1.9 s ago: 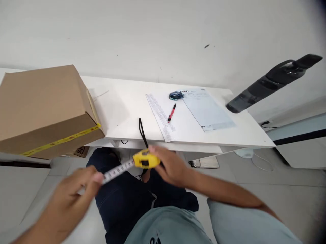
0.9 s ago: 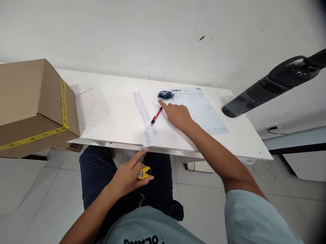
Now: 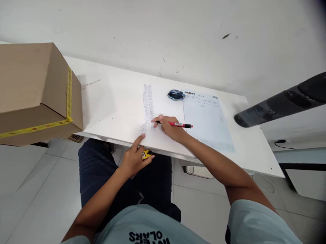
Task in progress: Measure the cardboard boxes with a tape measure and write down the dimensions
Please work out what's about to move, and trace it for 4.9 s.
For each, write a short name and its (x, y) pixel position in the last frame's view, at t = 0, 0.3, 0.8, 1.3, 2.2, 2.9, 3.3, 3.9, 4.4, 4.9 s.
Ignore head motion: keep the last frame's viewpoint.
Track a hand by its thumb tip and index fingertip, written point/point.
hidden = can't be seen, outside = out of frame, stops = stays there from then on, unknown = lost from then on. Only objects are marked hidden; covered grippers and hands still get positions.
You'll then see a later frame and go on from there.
yellow tape measure: (146, 154) (146, 155) (147, 154) (147, 154) (146, 154) (147, 158) (148, 158) (143, 161) (106, 200) (75, 195)
red and black pen: (174, 124) (172, 127) (173, 125) (173, 125) (176, 125) (175, 128) (180, 128) (158, 120) (155, 122) (155, 122)
left hand: (153, 154)/(145, 150) (152, 155)/(146, 151) (152, 155)/(146, 150) (152, 154)/(145, 150) (152, 154)/(145, 151) (154, 159)/(146, 153) (153, 162)/(145, 155) (153, 169)/(144, 159) (95, 228)/(111, 181) (50, 200)/(63, 195)
right hand: (159, 114)/(152, 121) (155, 129)/(153, 128) (154, 130)/(154, 133) (155, 129)/(155, 132) (158, 129)/(158, 133) (158, 131)/(160, 136) (157, 130)/(159, 133) (165, 120)/(163, 114) (123, 218)/(117, 168) (81, 196)/(58, 196)

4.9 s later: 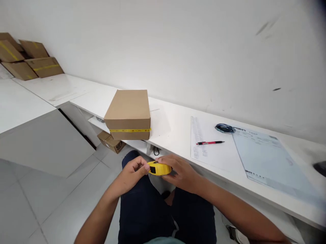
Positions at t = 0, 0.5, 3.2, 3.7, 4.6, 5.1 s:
yellow tape measure: (159, 169) (170, 111) (149, 130) (170, 128) (188, 159) (191, 156)
cardboard box with yellow tape: (129, 114) (129, 114) (129, 114) (129, 114) (132, 109) (147, 106)
left hand: (151, 163)/(146, 168) (94, 106)/(93, 114) (142, 73)/(139, 79) (162, 72)/(157, 77) (143, 135)/(149, 113) (152, 107)/(149, 96)
right hand: (160, 173)/(156, 163) (167, 118)/(172, 104) (150, 129)/(157, 124) (165, 131)/(174, 129) (181, 160)/(193, 160) (183, 158)/(195, 159)

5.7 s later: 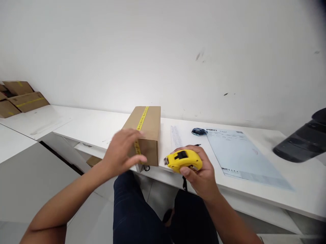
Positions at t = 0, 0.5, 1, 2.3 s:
yellow tape measure: (184, 161) (179, 141) (172, 127) (178, 198)
left hand: (146, 159)/(143, 135) (113, 133)/(117, 123) (117, 133)/(124, 126) (174, 196)/(172, 188)
right hand: (178, 167)/(183, 151) (172, 148)/(177, 132) (167, 130)/(170, 118) unknown

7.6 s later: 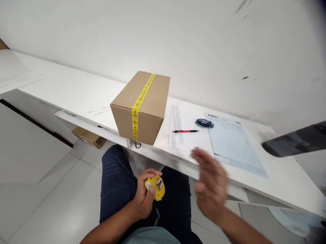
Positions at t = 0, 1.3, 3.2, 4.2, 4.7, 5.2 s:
yellow tape measure: (155, 187) (182, 105) (164, 68) (167, 63) (188, 33) (173, 177)
left hand: (150, 186)/(152, 176) (103, 101)/(111, 96) unknown
right hand: (187, 176)/(186, 152) (181, 111)/(187, 90) (167, 66)/(165, 65) (165, 66)/(164, 62) (185, 40)/(187, 34) (184, 181)/(179, 163)

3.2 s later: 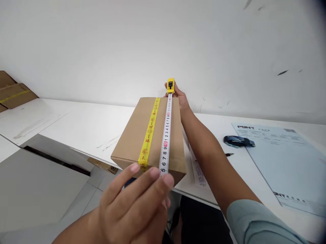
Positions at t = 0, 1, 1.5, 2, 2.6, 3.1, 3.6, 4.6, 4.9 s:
yellow tape measure: (171, 85) (173, 85) (198, 50) outside outside outside outside (268, 153) (232, 154)
cardboard box with yellow tape: (152, 138) (152, 138) (152, 138) (152, 138) (152, 138) (137, 134) (159, 149) stops
right hand: (173, 83)/(171, 82) (171, 84)/(169, 79) (192, 54)/(192, 46) outside/(229, 232) outside outside outside/(223, 240) (258, 156)/(266, 128) (227, 162)/(232, 130)

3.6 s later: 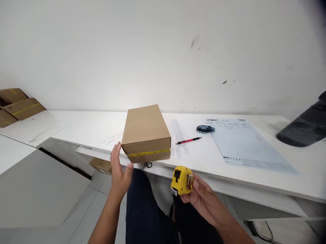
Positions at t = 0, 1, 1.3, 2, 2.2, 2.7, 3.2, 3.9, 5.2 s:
yellow tape measure: (182, 181) (193, 122) (178, 125) (175, 123) (163, 126) (149, 129) stops
red and black pen: (188, 140) (188, 140) (188, 140) (188, 140) (188, 140) (188, 139) (188, 139) (207, 144) (204, 145)
left hand: (134, 165)/(123, 146) (103, 148)/(103, 142) (117, 150)/(120, 141) (125, 143)/(124, 141) (125, 143)/(123, 143) (140, 139)/(136, 140) (142, 137)/(138, 139) (146, 140)/(139, 129) (140, 140)/(137, 130)
right hand: (191, 182)/(179, 173) (191, 125)/(199, 113) (177, 130)/(183, 116) (173, 119)/(173, 122) (162, 124)/(164, 124) (155, 129)/(155, 130) (200, 141)/(197, 142) (189, 138)/(191, 150) (188, 142)/(199, 149)

